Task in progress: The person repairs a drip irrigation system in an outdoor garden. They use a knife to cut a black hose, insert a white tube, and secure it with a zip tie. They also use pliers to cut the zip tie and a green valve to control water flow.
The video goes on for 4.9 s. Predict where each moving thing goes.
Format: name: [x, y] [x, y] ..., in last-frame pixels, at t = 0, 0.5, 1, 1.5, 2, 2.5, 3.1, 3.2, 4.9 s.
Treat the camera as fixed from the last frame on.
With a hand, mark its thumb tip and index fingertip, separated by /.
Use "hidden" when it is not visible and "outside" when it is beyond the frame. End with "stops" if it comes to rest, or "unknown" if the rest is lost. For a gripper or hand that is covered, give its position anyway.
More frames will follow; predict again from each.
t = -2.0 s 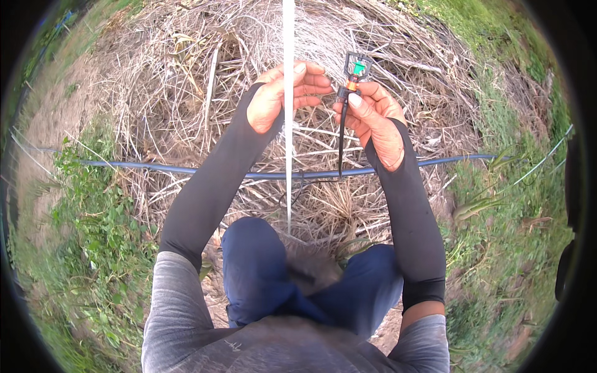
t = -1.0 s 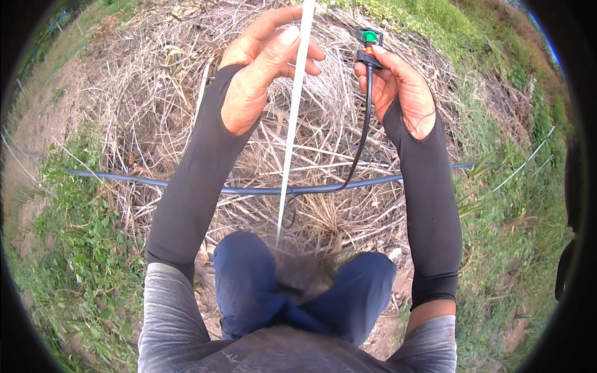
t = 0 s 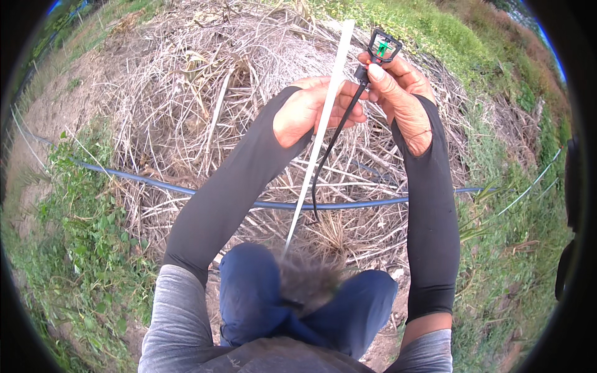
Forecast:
green and orange micro-sprinkler with black tube: [375, 59] [389, 18] outside outside [365, 1] [368, 2] [367, 0] [370, 1] hidden
left hand: [348, 79]/[367, 92] [354, 58]/[352, 17] [352, 62]/[340, 9] [348, 61]/[337, 3] [346, 63]/[335, 7] [348, 63]/[343, 5] [353, 55]/[345, 8] [354, 54]/[348, 11] [278, 143]/[287, 131]
right hand: [373, 68]/[364, 55] [395, 23]/[378, 19] [376, 7]/[362, 4] [368, 6]/[356, 6] [372, 6]/[356, 8] [369, 2]/[363, 12] [355, 3]/[357, 11] [360, 9]/[359, 16] [396, 252]/[391, 253]

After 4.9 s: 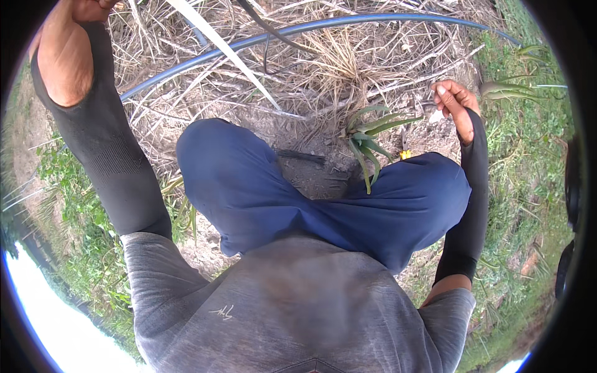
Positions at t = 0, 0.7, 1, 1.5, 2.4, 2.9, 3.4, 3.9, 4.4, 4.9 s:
bundle of black ties: [300, 156] [300, 156] [302, 151] [304, 151] [307, 149] [308, 147] [300, 147] stops
right hand: [437, 87]/[430, 87] [329, 172]/[333, 168] [326, 174]/[326, 167] [325, 169]/[323, 158] [319, 161]/[314, 151] [321, 156]/[319, 149] [322, 153]/[324, 150] [323, 152]/[324, 151] [324, 153]/[325, 150] [325, 156]/[326, 154]

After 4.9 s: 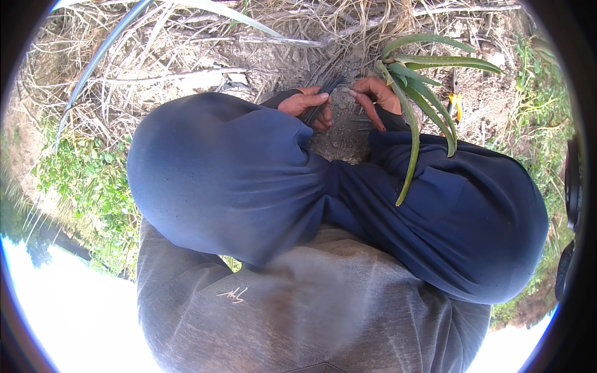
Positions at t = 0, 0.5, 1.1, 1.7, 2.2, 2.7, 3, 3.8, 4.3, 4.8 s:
single black tie: [349, 86] [361, 90] [363, 20] hidden hidden hidden hidden hidden hidden hidden
left hand: [324, 95]/[329, 102] [319, 96]/[319, 104] [307, 102]/[316, 87] unknown
right hand: [356, 94]/[357, 91] [383, 93]/[382, 94] [519, 124]/[524, 120] unknown

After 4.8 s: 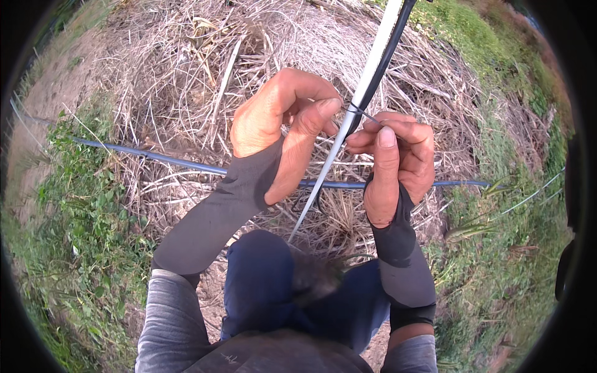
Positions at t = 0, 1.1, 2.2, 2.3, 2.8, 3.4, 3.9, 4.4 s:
single black tie: [355, 109] [371, 116] [358, 107] [358, 109] [362, 105] [358, 106] [354, 107] [352, 109]
left hand: [334, 106]/[325, 98] [339, 114]/[340, 91] [352, 84]/[360, 109] [350, 86]/[358, 111] [368, 115]/[362, 94] [363, 115]/[356, 98] [359, 118]/[354, 92] [354, 123]/[350, 78]
right hand: [385, 133]/[386, 125] [371, 148]/[377, 124] [387, 96]/[376, 92] [385, 95]/[374, 90] [383, 90]/[378, 81] [377, 106]/[380, 91] [361, 113]/[371, 96] [369, 103]/[354, 107]

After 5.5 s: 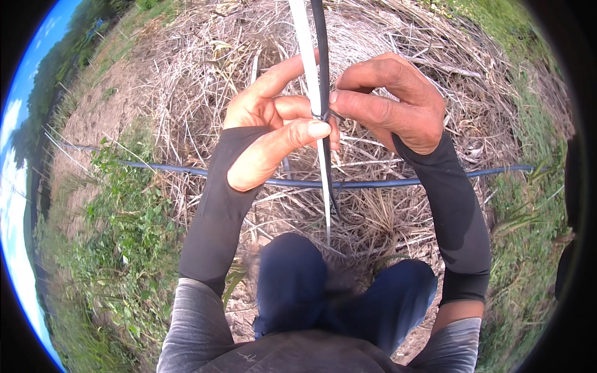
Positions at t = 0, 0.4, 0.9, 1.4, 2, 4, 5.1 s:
bundle of black ties: hidden hidden hidden hidden hidden [345, 281] [329, 294]
single black tie: [323, 115] [340, 119] [343, 119] [338, 119] [336, 119] hidden hidden
yellow-handled pliers: hidden hidden hidden hidden hidden [413, 282] [404, 303]
left hand: [330, 130]/[315, 60] [341, 141]/[341, 83] [343, 138]/[348, 80] [336, 134]/[338, 77] [340, 133]/[344, 78] [273, 123]/[280, 114] [327, 295]/[325, 293]
right hand: [350, 112]/[341, 96] [347, 117]/[344, 102] [352, 96]/[357, 117] [350, 117]/[350, 103] [358, 101]/[351, 117] [453, 222]/[450, 213] [399, 305]/[408, 304]

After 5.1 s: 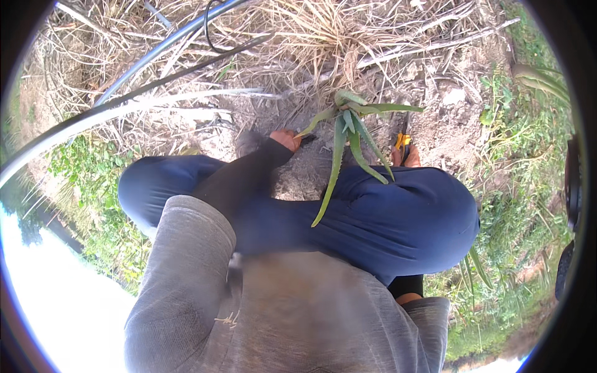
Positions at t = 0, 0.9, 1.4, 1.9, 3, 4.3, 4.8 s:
bundle of black ties: [298, 141] [296, 108] [293, 67] [319, 62] [266, 200] [253, 361] [176, 316]
yellow-handled pliers: [403, 142] [499, 202] hidden hidden [470, 196] hidden [50, 218]
small red-handled knife: hidden [435, 190] [406, 170] hidden hidden hidden hidden
left hand: [296, 142]/[294, 140] [273, 124]/[276, 119] [289, 85]/[280, 87] [323, 82]/[312, 81] [252, 209]/[256, 196] [241, 361]/[250, 361] [168, 315]/[173, 314]
right hand: [394, 149]/[406, 148] [491, 239]/[501, 214] [407, 206]/[390, 181] [406, 200]/[406, 174] [467, 211]/[458, 208] [94, 341]/[107, 334] [59, 227]/[65, 221]

